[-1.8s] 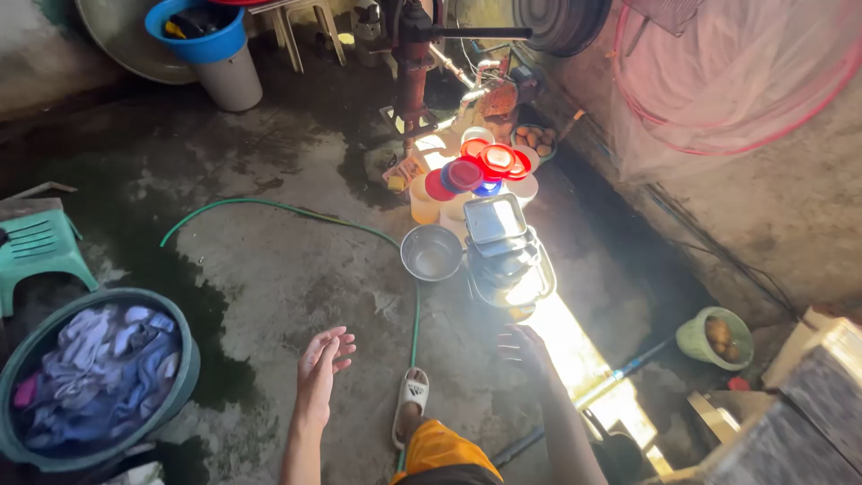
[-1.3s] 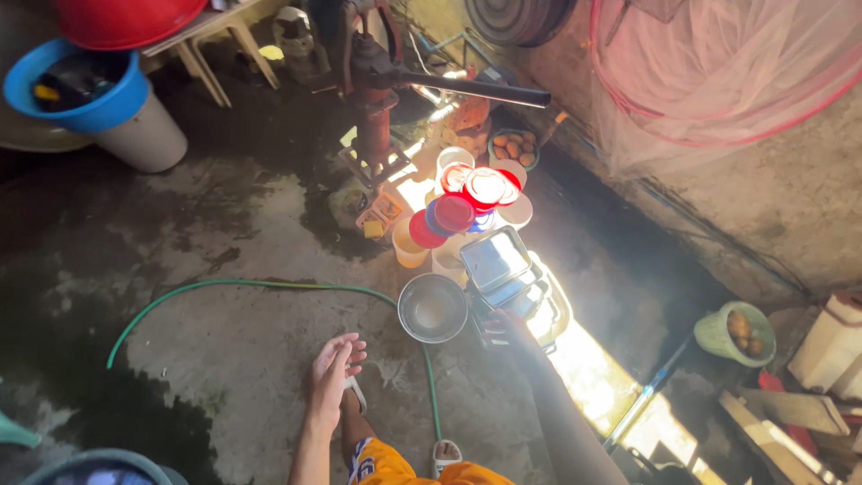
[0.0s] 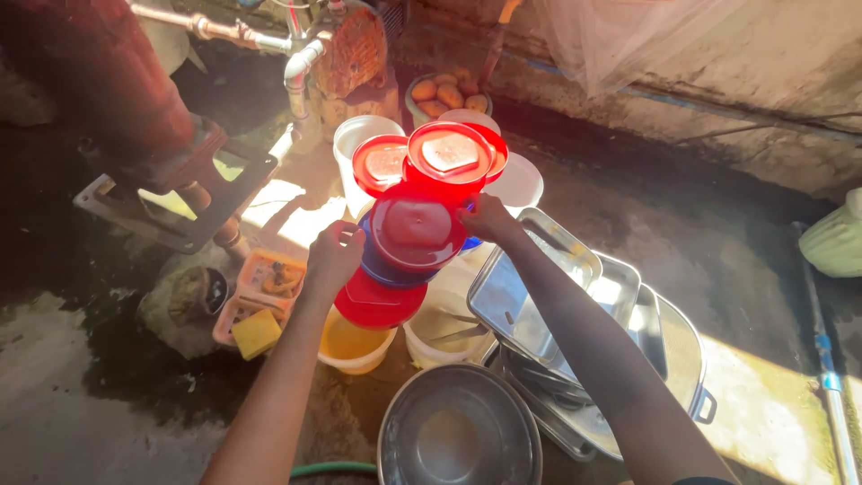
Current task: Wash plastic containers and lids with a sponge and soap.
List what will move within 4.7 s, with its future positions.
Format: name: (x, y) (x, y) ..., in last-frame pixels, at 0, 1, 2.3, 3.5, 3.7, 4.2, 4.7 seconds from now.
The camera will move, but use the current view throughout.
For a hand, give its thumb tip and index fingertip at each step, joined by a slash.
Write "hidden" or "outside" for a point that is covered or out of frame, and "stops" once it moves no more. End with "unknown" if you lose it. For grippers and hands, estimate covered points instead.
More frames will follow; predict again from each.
red plastic lid: (416, 228) (527, 164) (537, 159) (418, 196) (371, 214) (266, 220) (264, 225)
blue plastic lid: (387, 261) (392, 256) (366, 246) (361, 262) (349, 307) (233, 344) (232, 355)
red plastic lid: (377, 296) (377, 296) (377, 296) (377, 296) (377, 296) (347, 293) (339, 300)
left hand: (360, 229)/(355, 227) (355, 242)/(339, 237) (356, 227)/(346, 233) (347, 190)/(346, 174) (322, 194)/(321, 194) (208, 226)/(210, 200) (210, 230)/(205, 199)
right hand: (457, 208)/(462, 207) (571, 167)/(566, 182) (573, 164)/(580, 158) (465, 201)/(456, 203) (412, 229)/(402, 227) (396, 254)/(403, 247) (387, 233)/(378, 205)

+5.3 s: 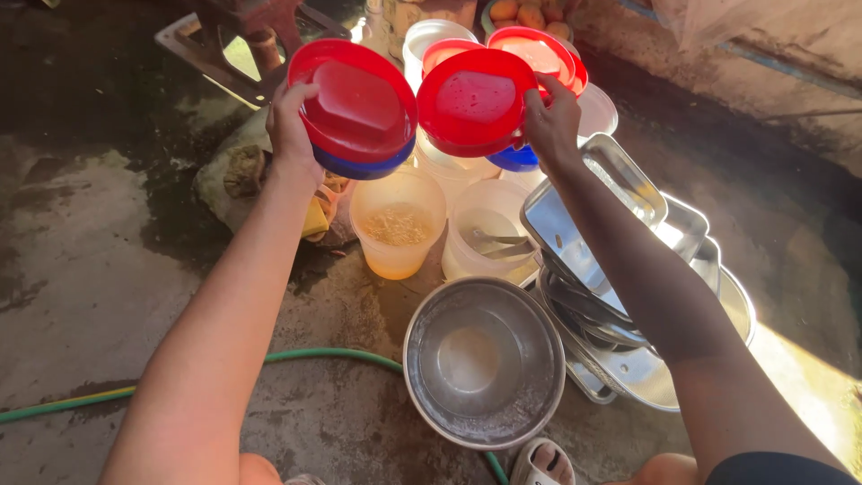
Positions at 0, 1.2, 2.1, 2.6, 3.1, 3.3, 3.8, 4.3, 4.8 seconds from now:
blue plastic lid: (358, 164) (429, 282) (477, 282) (411, 214) (368, 217) (376, 209) (395, 201) (393, 198) (404, 194)
red plastic lid: (477, 102) (454, 215) (490, 212) (401, 143) (344, 146) (358, 139) (382, 130) (380, 127) (396, 120)
stack of red plastic lids: (531, 53) (531, 53) (531, 53) (521, 79) (522, 77) (531, 76) (549, 89) (559, 72) (577, 57)
left hand: (309, 88)/(308, 67) (391, 178)/(419, 185) (439, 210)/(458, 186) (357, 161)/(371, 147) (303, 164)/(314, 148) (318, 156)/(328, 138) (338, 144)/(349, 129) (336, 138)/(349, 123) (354, 130)/(368, 116)
right hand: (531, 92)/(527, 75) (517, 195)/(502, 187) (550, 189)/(513, 196) (555, 77)/(579, 82) (549, 88)/(546, 97) (563, 84)/(555, 90) (588, 83)/(571, 74) (596, 98)/(568, 80) (599, 85)/(581, 68)

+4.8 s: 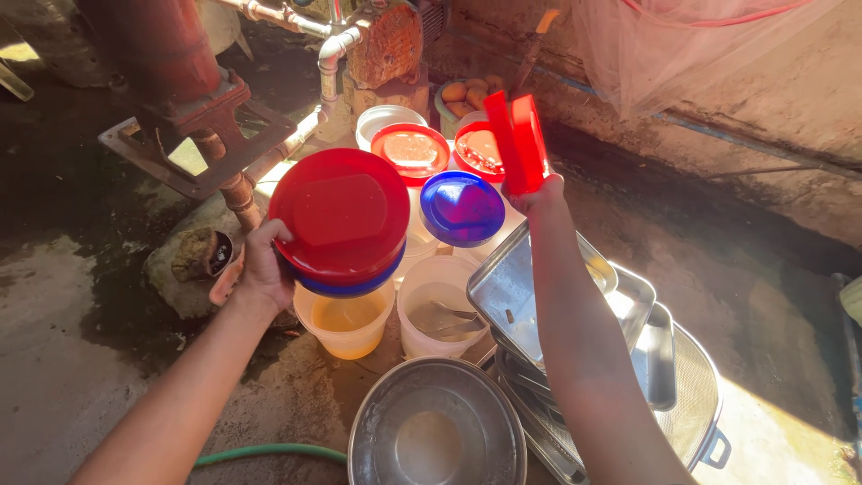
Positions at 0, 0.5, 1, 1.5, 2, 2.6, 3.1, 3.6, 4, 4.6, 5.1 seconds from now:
blue plastic lid: (346, 284) (389, 259) (427, 263) hidden hidden hidden hidden hidden hidden hidden hidden
red plastic lid: (338, 213) (377, 209) (436, 220) hidden hidden hidden hidden hidden hidden hidden hidden
stack of red plastic lids: (517, 141) (441, 141) (502, 88) hidden hidden hidden hidden hidden hidden hidden hidden
left hand: (291, 227)/(310, 211) (344, 208)/(345, 179) (374, 169)/(374, 145) unknown
right hand: (541, 165)/(523, 150) (491, 160)/(479, 149) (567, 132)/(563, 85) unknown

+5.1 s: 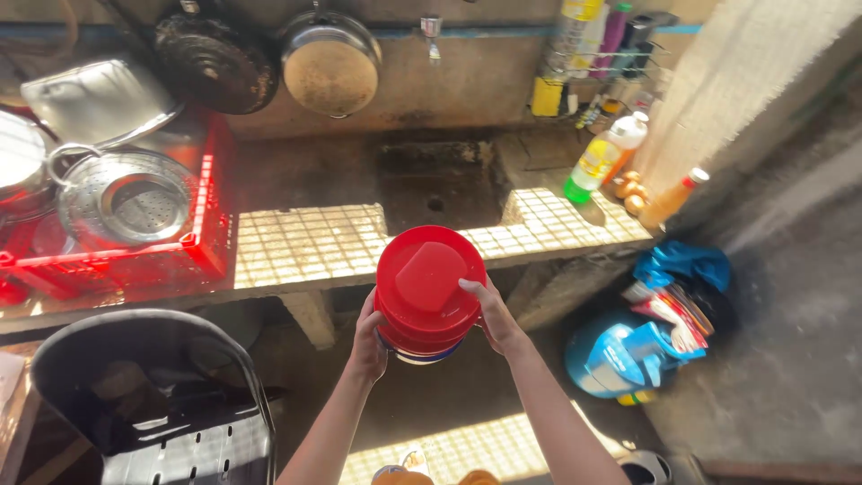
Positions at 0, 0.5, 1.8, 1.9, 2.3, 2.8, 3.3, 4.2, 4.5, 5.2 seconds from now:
blue plastic lid: (422, 356) hidden (330, 220) (330, 220) hidden hidden hidden hidden hidden hidden
stack of red plastic lids: (431, 279) (374, 192) (345, 181) (345, 181) hidden hidden hidden hidden hidden hidden
left hand: (388, 312)/(388, 279) (347, 235)/(337, 217) (214, 479)/(213, 453) outside outside outside unknown
right hand: (464, 281)/(462, 264) (398, 186)/(388, 175) (288, 334)/(279, 343) (233, 414)/(227, 426) outside outside outside unknown

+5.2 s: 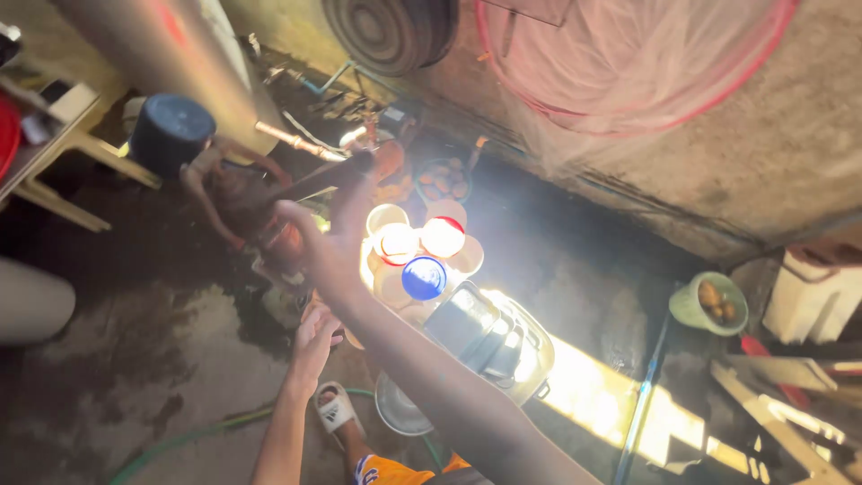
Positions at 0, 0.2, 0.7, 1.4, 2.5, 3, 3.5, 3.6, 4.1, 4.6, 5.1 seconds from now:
red plastic lid: (396, 242) (396, 242) (396, 242) (395, 251) (413, 241) (381, 264) (364, 280) (363, 283) (386, 270) (411, 267) hidden
red plastic lid: (443, 236) (443, 236) (443, 236) (447, 244) (436, 243) (390, 254) (368, 269) (368, 272) (393, 259) (405, 257) (422, 285)
blue plastic lid: (423, 278) (423, 278) (423, 278) (423, 278) (423, 278) (424, 282) (424, 295) (426, 295) (461, 254) (439, 245) (458, 249)
metal water pump handle: (323, 178) (194, 15) (240, 144) hidden hidden hidden hidden hidden hidden hidden hidden
left hand: (337, 315)/(341, 302) (306, 266)/(316, 259) (351, 265)/(360, 265) (381, 258)/(368, 263) (410, 230)/(407, 221) (377, 255)/(368, 239) (357, 270)/(349, 250) (357, 273)/(349, 253) (383, 258)/(378, 235) (407, 253)/(404, 230) (424, 242)/(431, 223)
right hand: (284, 209)/(348, 152) (123, 96)/(228, 16) (305, 151)/(308, 119) (466, 251)/(466, 256) (455, 256)/(445, 260) (417, 272)/(416, 283) (418, 313)/(422, 322) (416, 312)/(428, 323) (458, 273)/(452, 275) (458, 261)/(452, 268) (477, 276)/(489, 250)

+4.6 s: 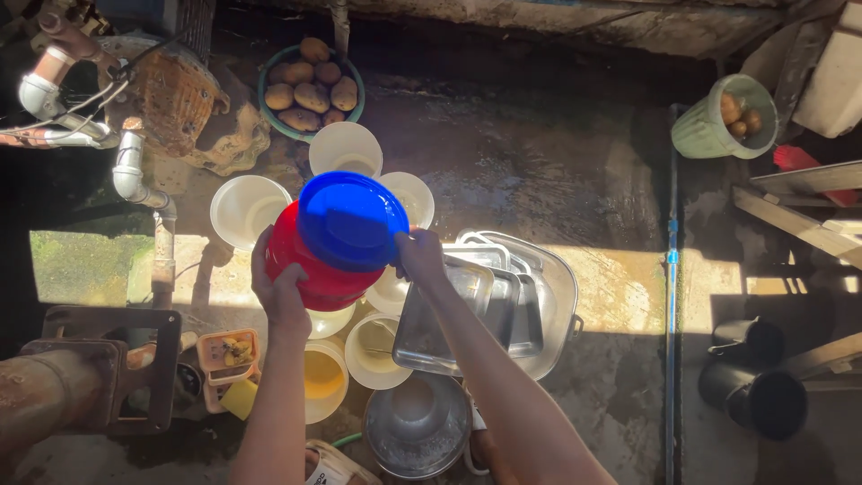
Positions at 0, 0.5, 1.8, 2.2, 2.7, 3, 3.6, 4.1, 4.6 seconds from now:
red plastic lid: (303, 263) (374, 413) outside outside outside outside outside outside outside
blue plastic lid: (352, 221) (405, 283) outside outside outside outside outside outside outside
left hand: (300, 274)/(270, 228) (311, 308)/(307, 240) unknown
right hand: (397, 233)/(391, 245) (468, 309)/(461, 226) outside outside outside outside outside outside outside

